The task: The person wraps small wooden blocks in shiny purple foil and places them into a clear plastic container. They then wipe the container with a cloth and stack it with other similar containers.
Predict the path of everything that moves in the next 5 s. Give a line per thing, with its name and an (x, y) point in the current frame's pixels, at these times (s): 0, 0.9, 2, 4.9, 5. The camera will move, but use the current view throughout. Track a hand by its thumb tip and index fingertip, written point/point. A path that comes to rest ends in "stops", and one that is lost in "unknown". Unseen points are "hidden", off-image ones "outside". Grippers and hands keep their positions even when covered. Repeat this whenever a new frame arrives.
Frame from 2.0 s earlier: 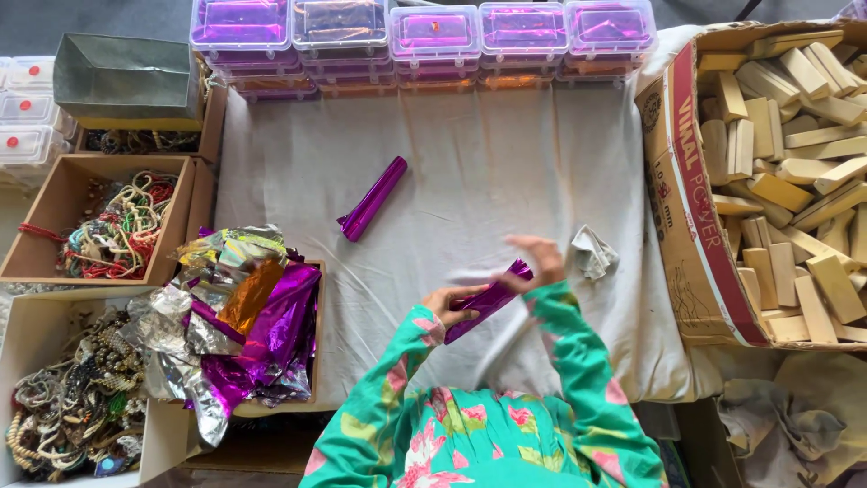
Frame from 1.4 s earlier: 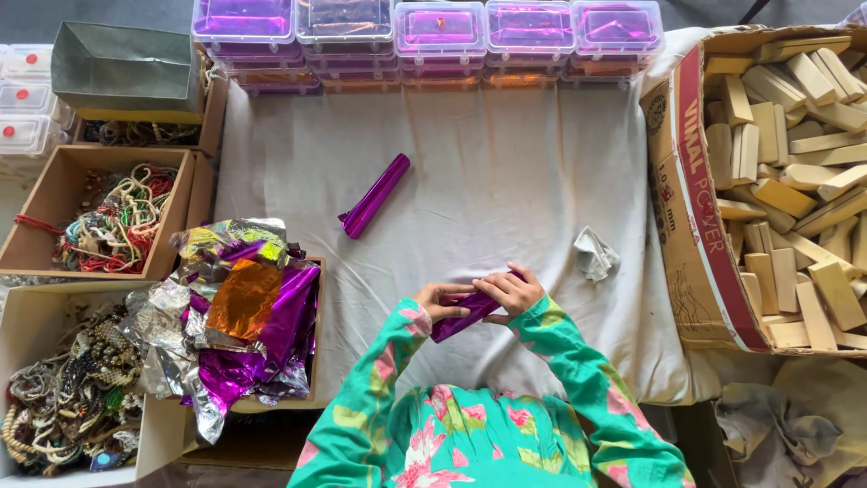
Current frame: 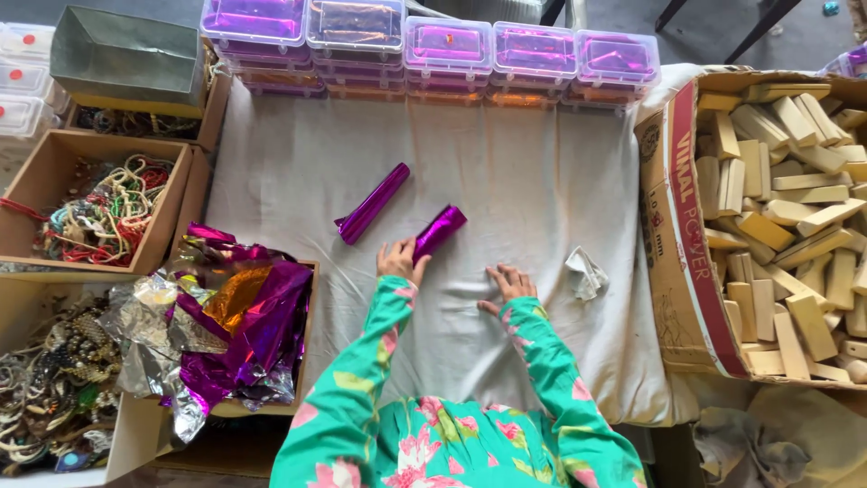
purple foil-wrapped block: (433, 235) (408, 216) (391, 226) stops
small white cloth: (585, 274) (585, 274) (585, 274) (502, 285) (499, 283)
left hand: (430, 258)/(414, 236) (405, 236)/(387, 219) (512, 373)/(512, 334) unknown
right hand: (478, 307)/(488, 267) (488, 305)/(497, 266) (519, 289)/(524, 263) (535, 269)/(536, 261) (538, 269)/(539, 261)

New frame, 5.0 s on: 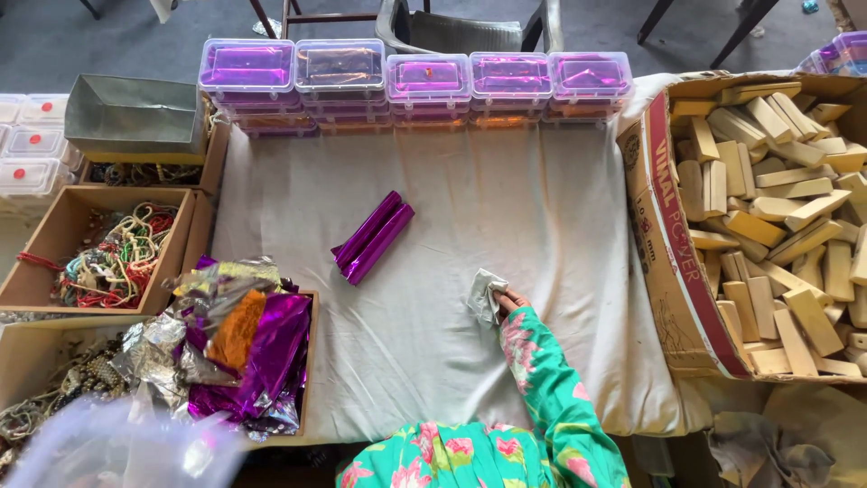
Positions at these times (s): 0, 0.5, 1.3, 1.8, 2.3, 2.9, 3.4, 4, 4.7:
small white cloth: (488, 294) (540, 289) (478, 272) (478, 276) (539, 275) (490, 276) (492, 277) (494, 263) (476, 281)
clear plastic container with hinged lid: (129, 445) (481, 271) (473, 273) (476, 274) (478, 285) (482, 273) stops
left hand: (236, 440)/(215, 415) (472, 276)/(452, 239) (456, 302)/(422, 266) (459, 302)/(426, 265) (489, 302)/(473, 272) (469, 322)/(453, 277) (461, 317)/(452, 280) (463, 315)/(441, 276) (462, 313)/(440, 277)
right hand: (524, 279)/(525, 271) (553, 288)/(555, 282) (465, 297)/(462, 276) (484, 291)/(471, 279) (545, 282)/(553, 272) (486, 299)/(480, 284) (486, 303)/(483, 291) (470, 296)/(483, 259) (461, 324)/(468, 281)

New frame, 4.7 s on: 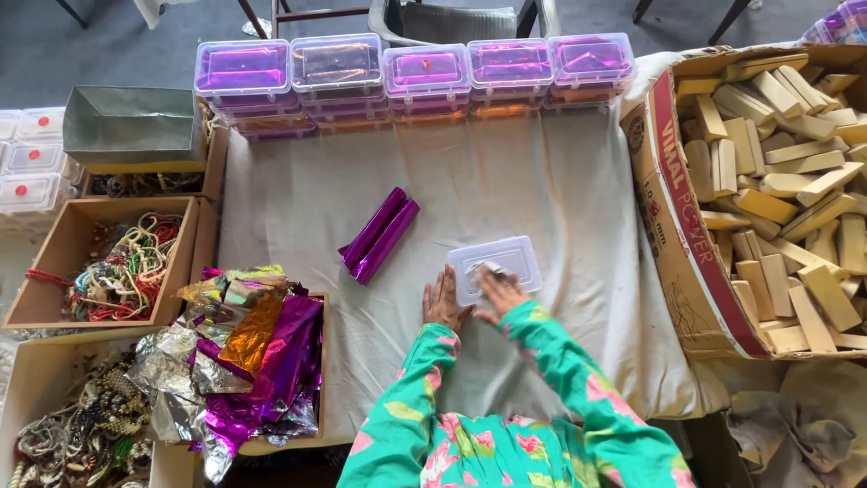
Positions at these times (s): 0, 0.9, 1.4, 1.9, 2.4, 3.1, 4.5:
small white cloth: (486, 272) (473, 286) (483, 279) (483, 263) (482, 278) (510, 261) (486, 257)
right hand: (473, 316)/(477, 272) (461, 342)/(471, 284) (469, 336)/(476, 277) (461, 317)/(469, 262) (469, 331)/(478, 274) (480, 306)/(499, 259) (461, 308)/(474, 257)

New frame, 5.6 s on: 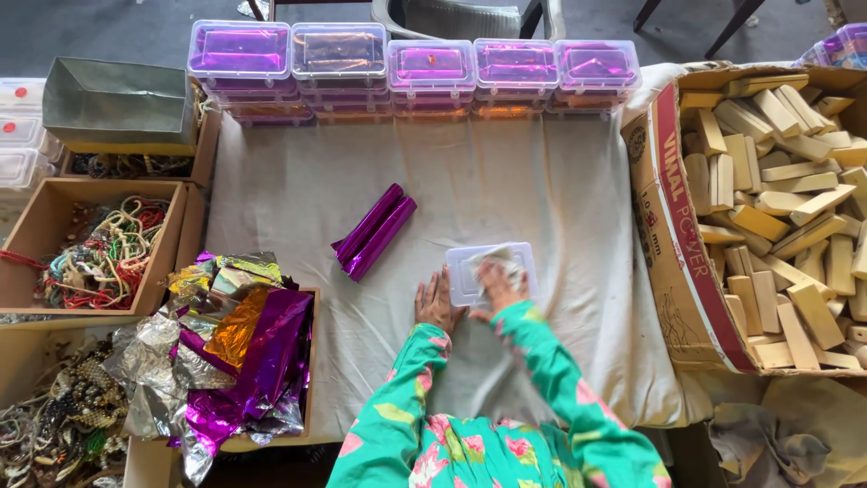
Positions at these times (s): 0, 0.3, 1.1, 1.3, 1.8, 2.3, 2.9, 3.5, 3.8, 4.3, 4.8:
small white cloth: (494, 262) (487, 245) (523, 266) (505, 261) (471, 247) (495, 252) (503, 263) (546, 300) (541, 299) (531, 292) (498, 296)
left hand: (468, 303)/(443, 269) (466, 302)/(444, 269) (466, 303)/(443, 268) (466, 302)/(442, 266) (462, 300)/(445, 269) (466, 299)/(443, 265) (469, 300)/(446, 263) (477, 305)/(465, 264) (479, 299)/(483, 270) (482, 245)/(472, 228) (468, 211)/(472, 203)
right hand: (472, 313)/(483, 263) (456, 301)/(477, 247) (495, 329)/(502, 276) (473, 316)/(496, 263) (447, 302)/(466, 249) (465, 313)/(487, 257) (485, 310)/(497, 268) (557, 304)/(548, 293) (552, 302)/(544, 293) (547, 302)/(538, 283) (512, 312)/(497, 284)

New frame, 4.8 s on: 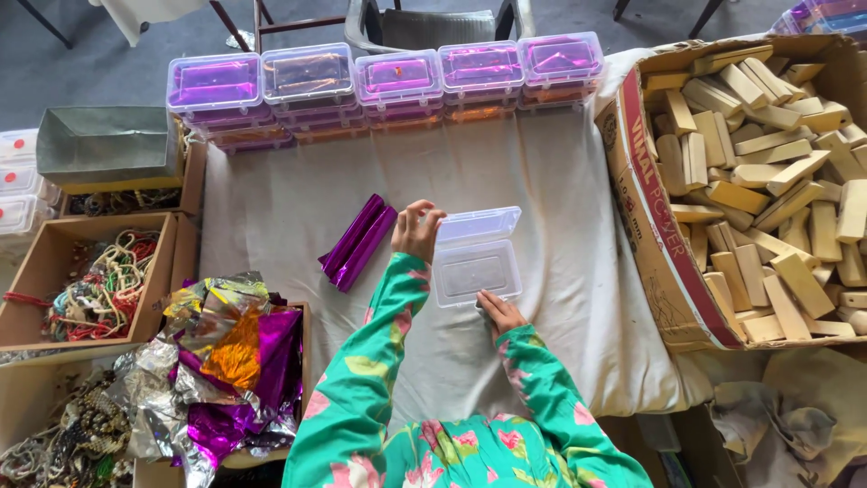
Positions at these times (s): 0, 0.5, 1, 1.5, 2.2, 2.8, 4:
small white cloth: (481, 305) (480, 306) (483, 308) (491, 304) (489, 279) (486, 264) (446, 276)
left hand: (440, 224)/(442, 216) (453, 267)/(437, 227) (465, 308)/(435, 265) (463, 312)/(430, 276) (465, 314)/(436, 279) (460, 314)/(433, 278) (455, 312)/(429, 276)
right hand: (497, 320)/(479, 293) (495, 319)/(478, 294) (496, 320)/(479, 296) (506, 312)/(493, 287) (490, 289)/(486, 280) (483, 277)/(476, 266) (458, 291)/(447, 275)

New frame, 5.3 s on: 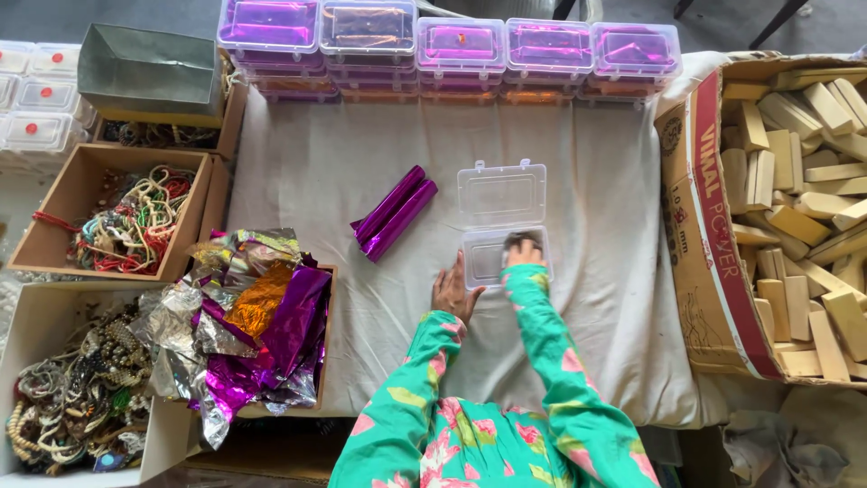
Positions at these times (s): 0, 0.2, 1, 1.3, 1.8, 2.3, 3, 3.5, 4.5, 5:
small white cloth: (522, 243) (475, 245) (511, 253) (481, 254) (477, 277) (529, 251) (479, 271) (527, 246) (479, 274) (531, 250)
right hand: (512, 261)/(512, 247) (481, 270)/(470, 256) (508, 258)/(507, 248) (484, 270)/(473, 258) (485, 282)/(474, 279) (517, 267)/(517, 257) (490, 281)/(482, 273) (520, 268)/(519, 250) (500, 274)/(491, 265) (521, 267)/(515, 254)

